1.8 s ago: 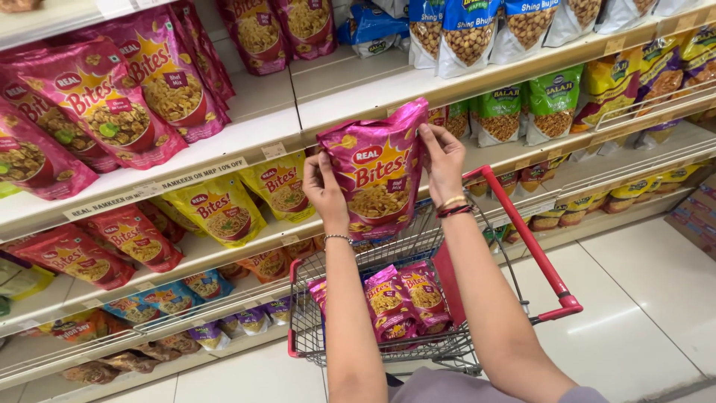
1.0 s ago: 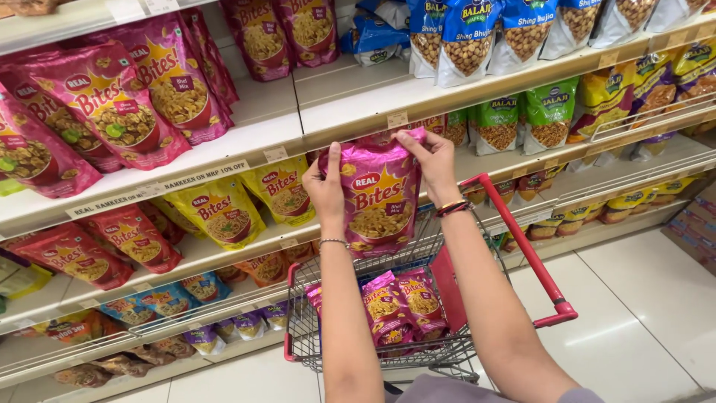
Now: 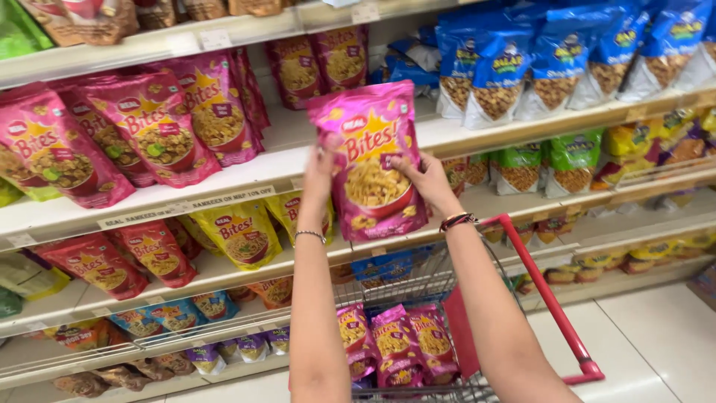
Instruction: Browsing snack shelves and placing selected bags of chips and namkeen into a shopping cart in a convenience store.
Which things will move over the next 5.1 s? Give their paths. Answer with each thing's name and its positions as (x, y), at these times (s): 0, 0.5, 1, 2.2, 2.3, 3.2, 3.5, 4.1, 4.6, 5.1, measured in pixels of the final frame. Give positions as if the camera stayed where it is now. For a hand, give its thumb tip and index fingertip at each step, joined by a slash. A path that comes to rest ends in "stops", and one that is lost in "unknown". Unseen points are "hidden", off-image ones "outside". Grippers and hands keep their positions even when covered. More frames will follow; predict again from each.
pink Real Bites Bhel Mix bag: (373, 162) (310, 106) (296, 91) (287, 81) (290, 69) stops
pink Real Bites Bhel Mix bag: (393, 339) (393, 339) (393, 339) (393, 339) (393, 339) (393, 339) (392, 343) (392, 338) (402, 352) (387, 304)
left hand: (324, 138)/(333, 141) (315, 129)/(301, 116) (301, 105)/(277, 93) (308, 129)/(295, 104) (310, 137)/(298, 115) (389, 314)/(382, 289) (388, 360)/(378, 348) (394, 365)/(378, 346) (382, 349)/(399, 358) (383, 311)/(379, 308)
right hand: (392, 165)/(390, 161) (339, 132)/(347, 106) (316, 125)/(326, 84) (325, 120)/(335, 85) (332, 126)/(341, 94) (419, 302)/(424, 277) (418, 353)/(423, 334) (403, 349)/(419, 343) (416, 345)/(417, 350) (403, 320)/(403, 300)

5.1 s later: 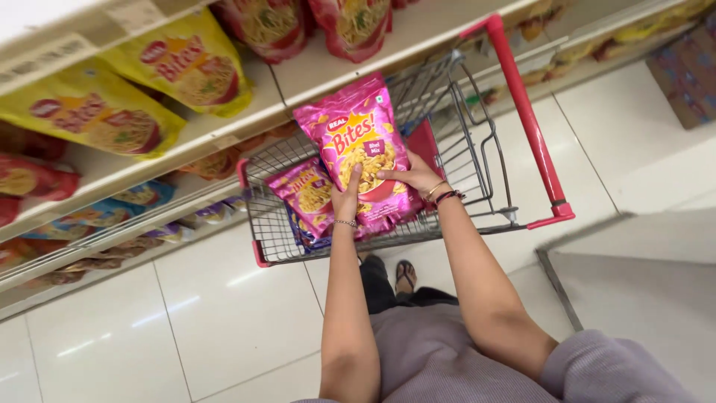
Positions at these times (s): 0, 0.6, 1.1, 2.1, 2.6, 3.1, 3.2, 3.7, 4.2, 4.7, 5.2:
pink Real Bites Bhel Mix bag: (359, 154) (326, 81) (308, 70) (281, 21) outside outside outside outside outside outside hidden
left hand: (357, 167)/(351, 163) (300, 91)/(292, 82) (228, 54)/(254, 53) outside outside outside outside outside outside outside (336, 139)/(324, 115)
right hand: (380, 175)/(378, 152) (352, 102)/(352, 76) (341, 38)/(332, 25) (342, 74)/(337, 16) outside outside outside outside outside outside (382, 115)/(389, 84)

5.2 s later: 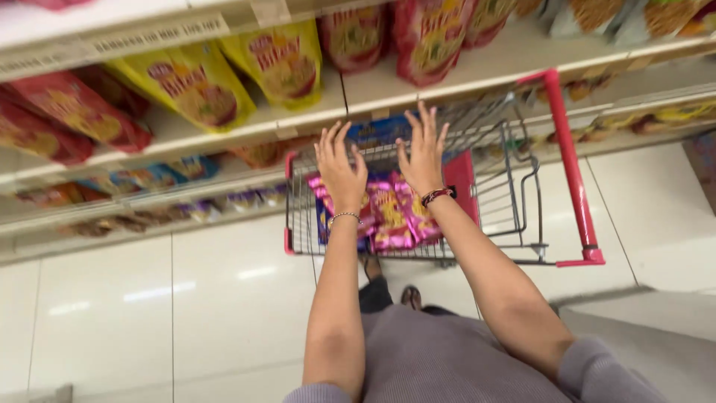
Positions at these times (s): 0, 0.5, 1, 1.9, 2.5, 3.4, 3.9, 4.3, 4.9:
pink Real Bites Bhel Mix bag: (324, 196) (346, 201) (342, 195) (352, 173) (361, 122) (355, 101) (364, 88) outside outside
left hand: (354, 145)/(348, 122) (342, 219)/(323, 215) (348, 212)/(331, 216) (325, 192)/(333, 185) (313, 139)/(333, 138) (296, 80)/(304, 70) (305, 58)/(312, 48) outside outside
right hand: (399, 133)/(411, 107) (373, 207)/(379, 193) (363, 201)/(368, 196) (369, 180)/(375, 171) (409, 116)/(408, 105) (422, 45)/(415, 23) (427, 3)/outside (366, 38)/outside outside

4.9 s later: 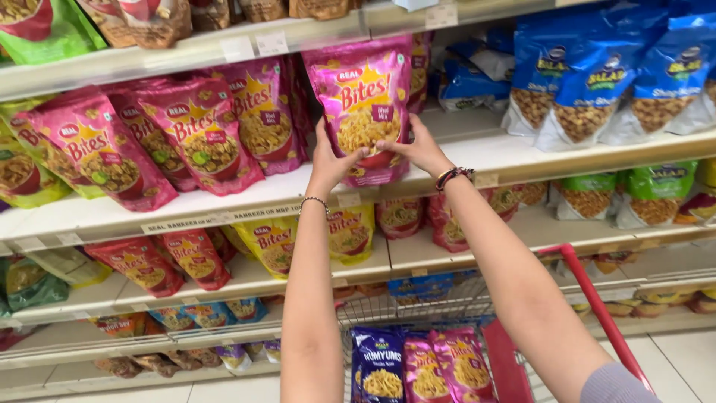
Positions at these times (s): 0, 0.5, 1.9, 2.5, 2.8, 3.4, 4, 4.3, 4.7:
pink Real Bites Bhel Mix bag: (365, 110) (342, 94) (359, 128) stops
pink Real Bites Bhel Mix bag: (464, 364) (464, 364) (464, 364) (464, 364) (468, 368) (459, 346) (458, 347) (454, 341) (466, 327)
left hand: (368, 148)/(328, 112) (344, 129)/(310, 95) (400, 225)/(385, 196) (415, 359)/(404, 336) (446, 402)/(437, 386) (463, 362)/(451, 367) (453, 357)/(445, 354) (446, 355)/(439, 347) (431, 320)/(433, 319)
right hand: (382, 142)/(393, 116) (355, 123)/(376, 86) (419, 220)/(423, 189) (457, 355)/(459, 328) (478, 391)/(487, 370) (477, 360)/(477, 354) (482, 356)/(486, 352) (490, 343)/(485, 342) (510, 331)/(494, 328)

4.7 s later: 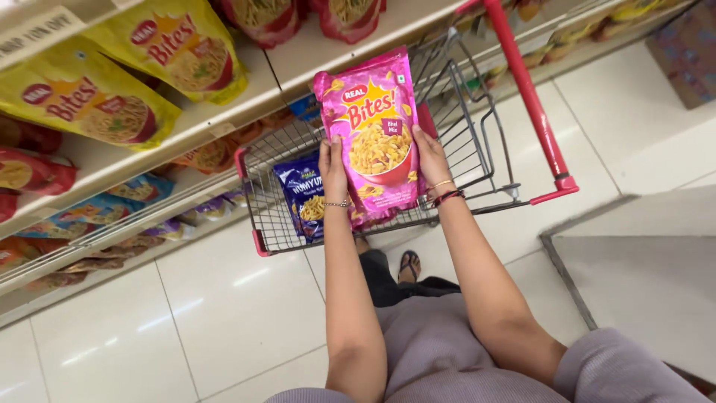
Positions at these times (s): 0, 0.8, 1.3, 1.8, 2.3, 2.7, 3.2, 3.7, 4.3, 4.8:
pink Real Bites Bhel Mix bag: (374, 137) (358, 111) (342, 123) (357, 117) (335, 45) outside outside outside outside outside
left hand: (333, 140)/(338, 139) (279, 67)/(288, 57) (263, 59)/(281, 57) (275, 54)/(294, 54) outside outside outside outside outside outside
right hand: (415, 126)/(401, 129) (419, 64)/(401, 60) (378, 38)/(367, 37) (426, 1)/(413, 1) (359, 102)/(363, 55) outside outside outside outside outside

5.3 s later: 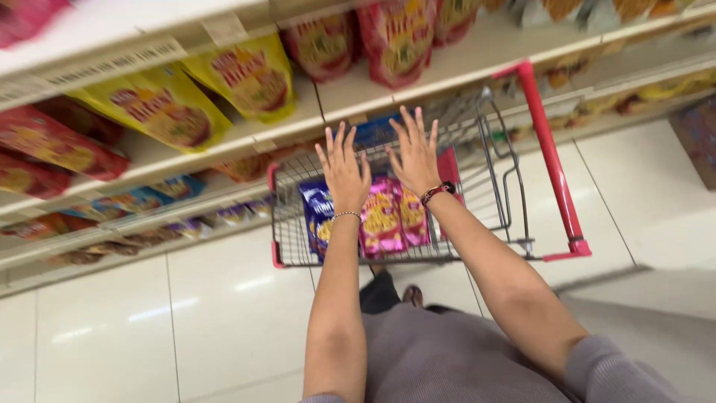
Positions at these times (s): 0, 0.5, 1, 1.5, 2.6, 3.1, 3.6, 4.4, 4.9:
pink Real Bites Bhel Mix bag: (380, 216) (379, 214) (378, 211) (381, 203) (370, 138) (368, 140) (368, 136) (297, 8) outside
left hand: (363, 154)/(352, 127) (376, 243)/(355, 237) (372, 236)/(355, 233) (367, 217)/(361, 224) (321, 122)/(330, 115) (312, 99)/(318, 96) (304, 90)/(315, 99) outside outside
right hand: (388, 146)/(394, 118) (398, 239)/(400, 224) (394, 225)/(401, 220) (401, 206)/(398, 216) (419, 97)/(411, 89) (413, 71)/(412, 58) (411, 54)/(413, 42) (329, 101)/(347, 9) outside

